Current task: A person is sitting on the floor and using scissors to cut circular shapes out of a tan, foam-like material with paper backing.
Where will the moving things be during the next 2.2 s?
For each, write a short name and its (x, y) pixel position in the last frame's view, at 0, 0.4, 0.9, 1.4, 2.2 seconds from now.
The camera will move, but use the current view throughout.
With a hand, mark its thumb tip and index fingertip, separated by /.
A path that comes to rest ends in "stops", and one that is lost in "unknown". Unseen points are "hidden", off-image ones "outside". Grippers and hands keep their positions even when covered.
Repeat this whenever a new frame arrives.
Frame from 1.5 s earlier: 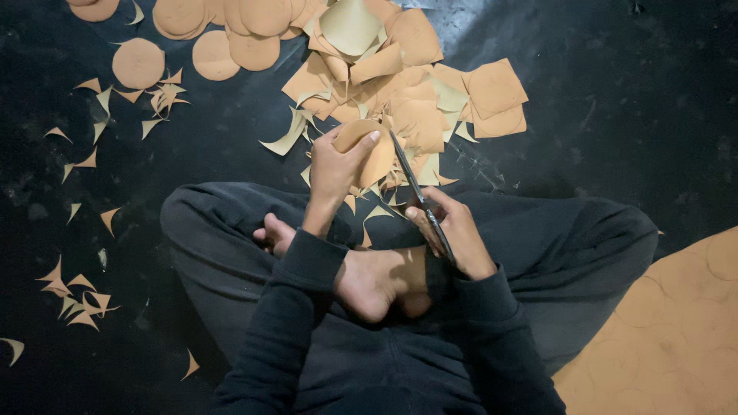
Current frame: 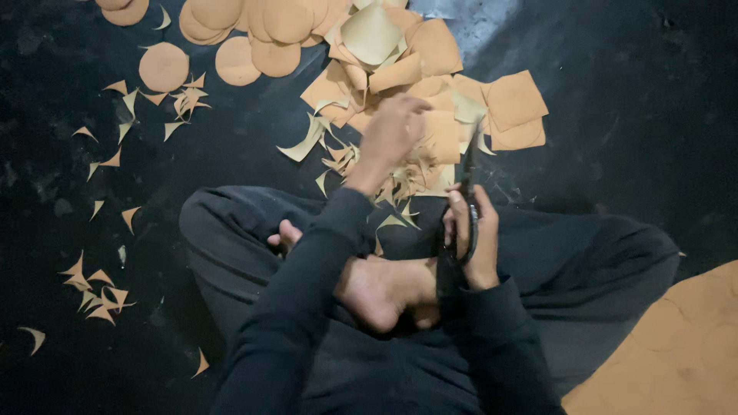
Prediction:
black scissors: (467, 196) (474, 191) (463, 185) (485, 177) (475, 176)
tan foam square: (439, 136) (438, 139) (388, 130) (423, 187) (397, 171)
left hand: (420, 118)/(432, 109) (442, 117)/(440, 110) (389, 136)/(384, 121) (421, 191)/(414, 162) (406, 171)/(399, 166)
right hand: (453, 192)/(448, 192) (460, 187)/(453, 187) (444, 192)/(442, 187) (450, 192)/(461, 182) (448, 189)/(459, 173)

